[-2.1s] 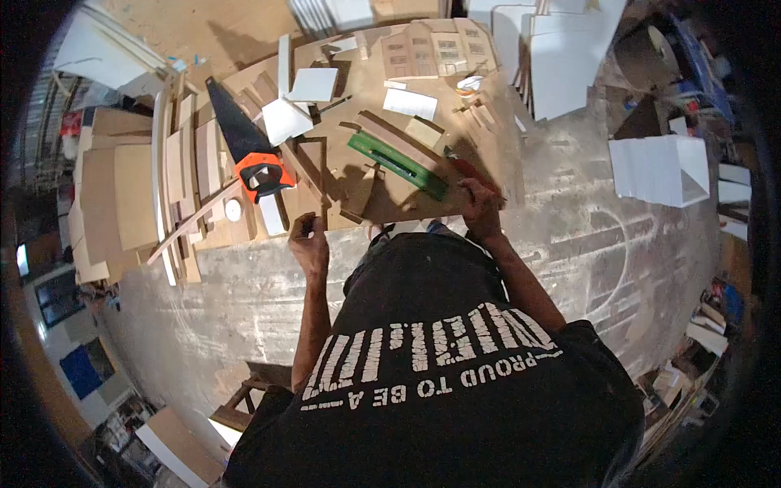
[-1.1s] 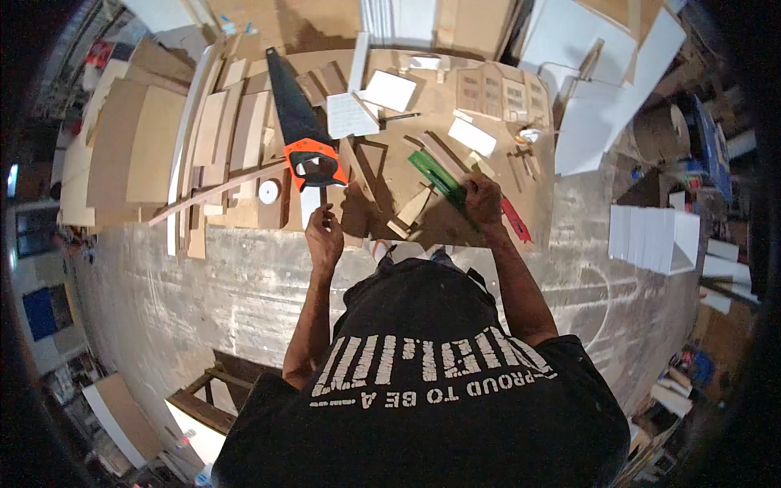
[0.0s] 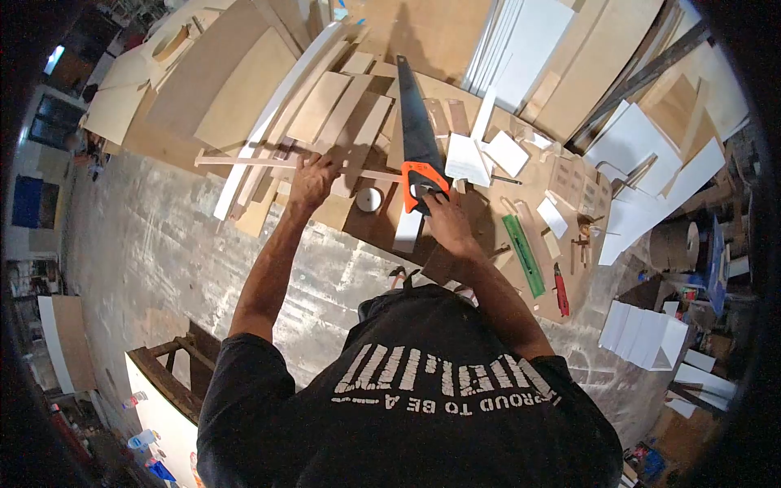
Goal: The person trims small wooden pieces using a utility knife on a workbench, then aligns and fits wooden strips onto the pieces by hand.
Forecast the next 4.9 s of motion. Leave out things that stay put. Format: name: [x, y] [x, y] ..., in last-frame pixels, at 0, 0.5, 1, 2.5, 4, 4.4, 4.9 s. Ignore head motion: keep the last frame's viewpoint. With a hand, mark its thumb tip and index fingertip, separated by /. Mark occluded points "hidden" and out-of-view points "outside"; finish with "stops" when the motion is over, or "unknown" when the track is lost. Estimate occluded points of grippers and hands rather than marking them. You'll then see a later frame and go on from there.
long thin wooden strip: [299, 165] [253, 200] [370, 223] [344, 153] [356, 165] stops
left hand: [334, 175]/[338, 163] [261, 187]/[259, 181] [351, 241]/[354, 243] [346, 160]/[344, 148] [345, 156]/[329, 119] [371, 141]/[367, 132] [473, 228]/[472, 219]
right hand: [430, 219]/[426, 194] [422, 209]/[419, 192] [454, 163]/[463, 146] [506, 249]/[508, 240] [460, 220]/[463, 210] [517, 296]/[518, 290] [565, 301]/[573, 295]

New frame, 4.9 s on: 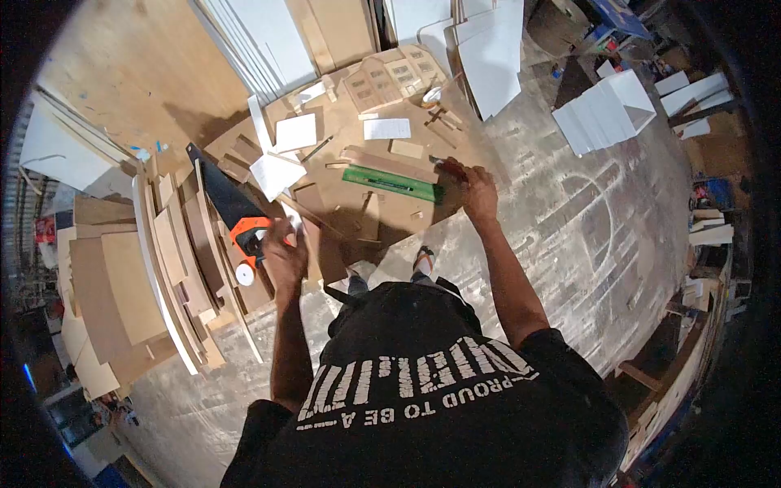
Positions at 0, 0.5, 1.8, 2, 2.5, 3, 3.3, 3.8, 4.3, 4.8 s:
red utility knife: [453, 168] [456, 152] [464, 159] stops
left hand: [299, 228]/[293, 223] [329, 289]/[320, 284] [367, 249]/[362, 222] [365, 248]/[361, 219] [375, 250]/[366, 215] [374, 217]/[360, 210] [376, 218]/[364, 211] [376, 222]/[362, 216] [379, 217]/[367, 211] [312, 204]/[308, 210]
right hand: [462, 181]/[464, 168] [469, 155]/[472, 135] [477, 222]/[489, 187] [481, 234]/[492, 200] [410, 215]/[407, 203] [385, 201]/[385, 196] [386, 201]/[383, 196] [385, 203]/[385, 198] [438, 205]/[439, 195] [423, 223]/[418, 208]

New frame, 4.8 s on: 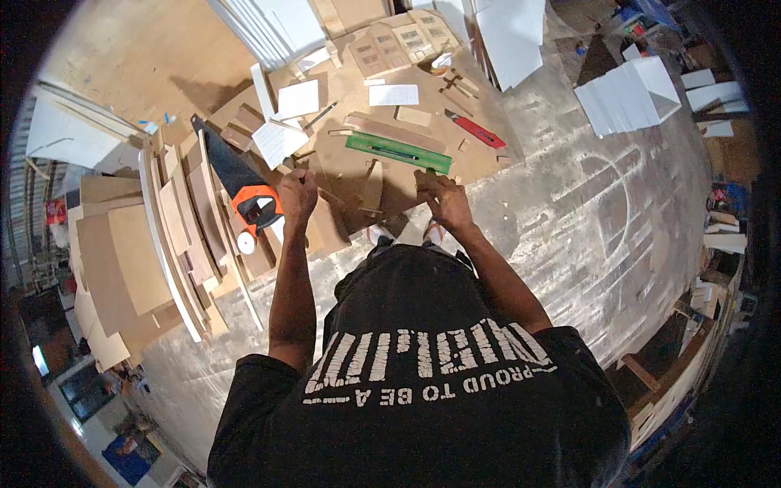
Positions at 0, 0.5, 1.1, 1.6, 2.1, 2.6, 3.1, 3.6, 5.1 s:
small thin wooden strip: hidden hidden [324, 143] [350, 158] [377, 164] stops
left hand: [312, 172]/[308, 178] [336, 139]/[339, 129] [319, 155]/[325, 142] [343, 160]/[347, 151] [367, 165]/[369, 161] [359, 165]/[364, 164] [357, 163]/[360, 162] [359, 163]/[363, 165] [361, 175]/[366, 161]
right hand: [427, 195]/[423, 179] [442, 205]/[445, 187] [475, 156]/[477, 143] [464, 152]/[467, 144] [388, 165]/[390, 166] [383, 163]/[388, 167] [399, 164]/[398, 159] [389, 176]/[378, 165] [390, 177]/[387, 164]

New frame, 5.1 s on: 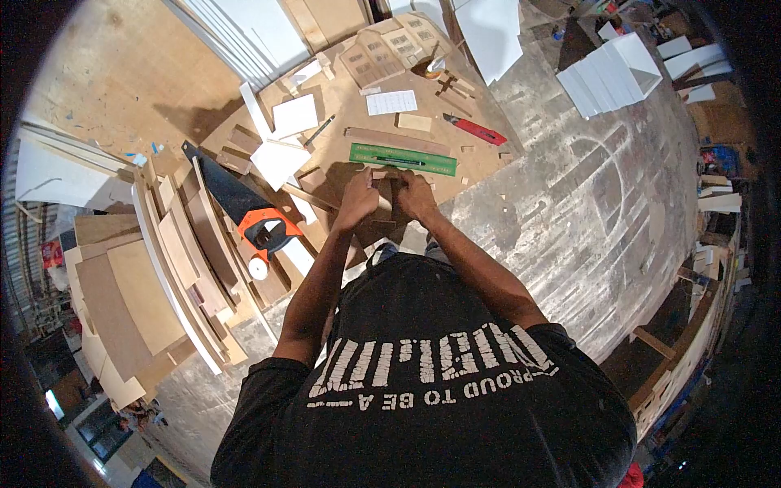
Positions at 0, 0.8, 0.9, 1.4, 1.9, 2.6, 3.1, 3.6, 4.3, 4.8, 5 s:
red utility knife: [475, 129] [475, 129] [475, 129] [469, 127] [473, 125] [525, 189] [521, 191] [462, 180] [437, 112] stops
small thin wooden strip: [384, 174] [383, 174] [383, 174] [386, 171] [386, 158] [471, 160] [478, 152] hidden hidden [394, 177] [394, 174]
left hand: [371, 187]/[373, 173] [372, 189]/[370, 171] [370, 187]/[368, 168] [383, 182]/[389, 173] [391, 167]/[390, 161] [479, 167]/[470, 150] [486, 161]/[480, 144] [596, 251]/[608, 238] [459, 201]/[454, 189] [387, 176]/[376, 179] [387, 174]/[377, 179]
right hand: [401, 187]/[396, 173] [384, 190]/[387, 177] [387, 190]/[388, 175] [478, 147]/[480, 130] [488, 140]/[482, 123] [534, 190]/[523, 191] [523, 202]/[519, 195] [472, 207]/[457, 200] [444, 122]/[435, 105] [404, 171]/[395, 166] [396, 176]/[396, 168]

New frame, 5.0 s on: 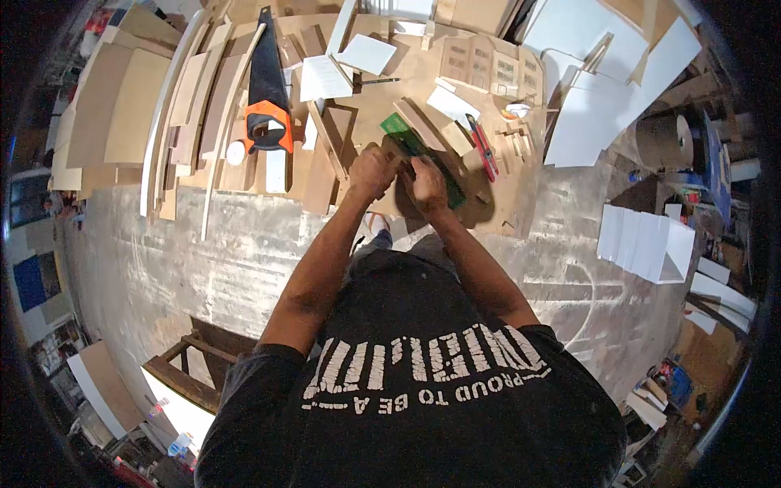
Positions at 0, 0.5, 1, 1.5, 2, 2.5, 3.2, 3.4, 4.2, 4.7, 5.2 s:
small thin wooden strip: [406, 166] [406, 168] [406, 168] [406, 168] [406, 168] [406, 169] [406, 170] [408, 170] [388, 187] [417, 211] [406, 226]
left hand: [400, 161]/[390, 158] [400, 161]/[390, 159] [400, 162]/[389, 160] [401, 161]/[390, 156] [400, 163]/[391, 156] [399, 164]/[391, 157] [400, 165]/[390, 158] [399, 161]/[388, 154] [388, 195]/[383, 169] [418, 221]/[409, 202] [405, 231]/[400, 217]
right hand: [407, 169]/[412, 163] [404, 170]/[409, 163] [405, 171]/[410, 165] [406, 171]/[410, 166] [406, 169]/[411, 168] [407, 169]/[411, 168] [404, 171]/[412, 169] [412, 169]/[417, 166] [484, 160]/[491, 144] [449, 156]/[445, 151] [462, 165]/[459, 155]

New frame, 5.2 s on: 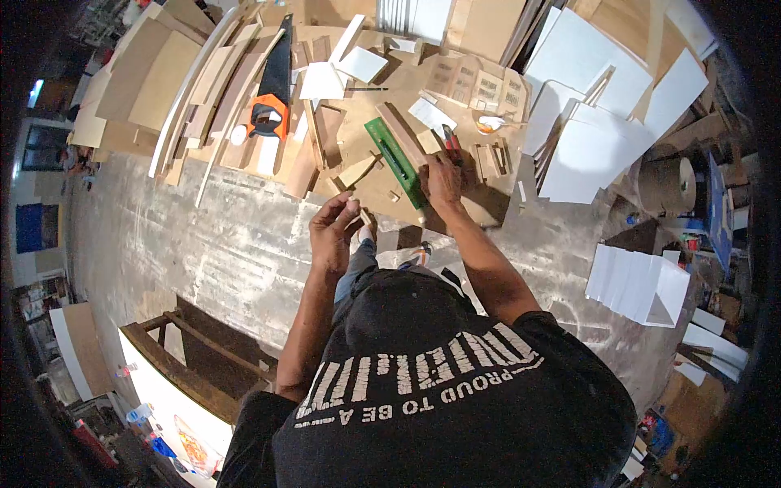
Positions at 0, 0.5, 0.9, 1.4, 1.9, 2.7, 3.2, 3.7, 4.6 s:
red utility knife: [451, 144] [451, 147] [486, 206] [494, 228] [485, 224] stops
small thin wooden strip: [355, 203] [364, 204] [441, 204] [482, 205] [476, 204] [479, 215] stops
left hand: [353, 206]/[352, 195] [366, 209]/[359, 193] [439, 209]/[440, 200] [479, 209]/[483, 203] [475, 205]/[480, 204] [483, 208]/[478, 207] stops
right hand: [429, 168]/[428, 158] [448, 157]/[458, 146] [477, 220]/[479, 216] [489, 237]/[485, 238] [482, 232]/[479, 231] [471, 234]/[483, 233] [474, 235]/[483, 236] [471, 234]/[480, 234] [464, 239]/[478, 225]

